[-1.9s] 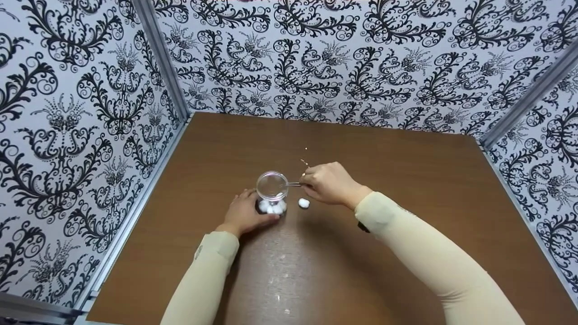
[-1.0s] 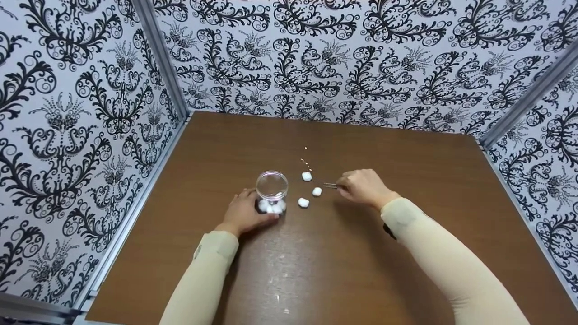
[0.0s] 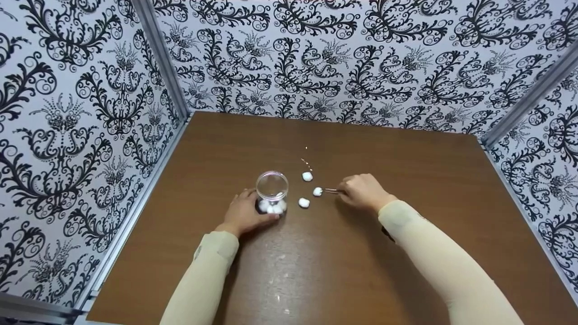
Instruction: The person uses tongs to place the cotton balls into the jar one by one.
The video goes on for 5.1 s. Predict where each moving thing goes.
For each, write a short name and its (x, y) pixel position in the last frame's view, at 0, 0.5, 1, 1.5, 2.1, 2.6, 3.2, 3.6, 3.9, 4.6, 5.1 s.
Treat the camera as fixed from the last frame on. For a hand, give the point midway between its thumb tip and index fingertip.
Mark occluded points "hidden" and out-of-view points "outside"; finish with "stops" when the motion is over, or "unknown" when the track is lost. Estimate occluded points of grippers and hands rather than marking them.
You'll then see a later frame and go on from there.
small metal tongs: (332, 190) (330, 192) (330, 193) (330, 192) (329, 192) (333, 190) (328, 184) (319, 176) (305, 174) (295, 182) (306, 176)
white cotton ball: (317, 191) (317, 191) (317, 191) (317, 191) (318, 191) (319, 190) (313, 184) (303, 175) (289, 174) (280, 193) hidden
right hand: (343, 196) (341, 198) (342, 198) (342, 199) (341, 197) (343, 195) (338, 188) (328, 181) (315, 178) (306, 186) (314, 181)

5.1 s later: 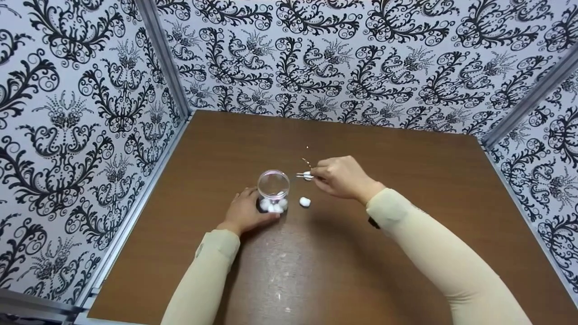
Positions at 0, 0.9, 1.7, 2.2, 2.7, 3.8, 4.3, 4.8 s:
small metal tongs: (308, 175) (325, 196) (319, 201) (318, 202) (319, 203) (330, 192) (325, 182) (309, 171)
white cotton ball: (304, 202) (304, 202) (304, 202) (304, 202) (304, 202) (314, 192) (309, 182) (293, 171)
right hand: (315, 180) (335, 201) (332, 206) (330, 208) (330, 207) (340, 196) (334, 186) (319, 177)

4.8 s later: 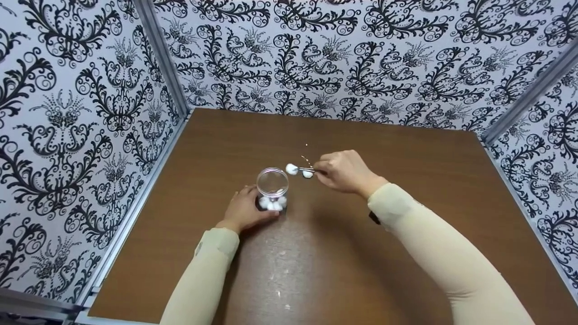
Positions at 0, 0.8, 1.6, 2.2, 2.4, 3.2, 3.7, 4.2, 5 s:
small metal tongs: (308, 169) (296, 180) (314, 173) (323, 176) (323, 176) (322, 173) (320, 174) (320, 174) (329, 176)
white cotton ball: (292, 169) (280, 182) hidden hidden hidden hidden hidden hidden hidden
right hand: (318, 174) (305, 183) (320, 177) (335, 181) (335, 181) (333, 178) (331, 178) (331, 179) (338, 180)

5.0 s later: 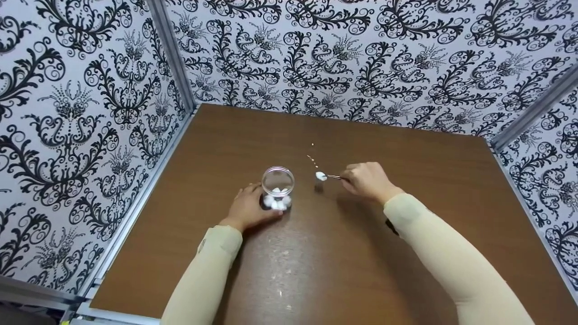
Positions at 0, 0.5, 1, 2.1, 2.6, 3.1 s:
small metal tongs: (335, 177) (324, 171) (302, 176) (318, 174) (340, 191) (333, 195)
white cotton ball: (321, 176) (308, 169) (285, 176) hidden hidden hidden
right hand: (344, 181) (335, 176) (312, 179) (327, 180) (348, 199) (342, 204)

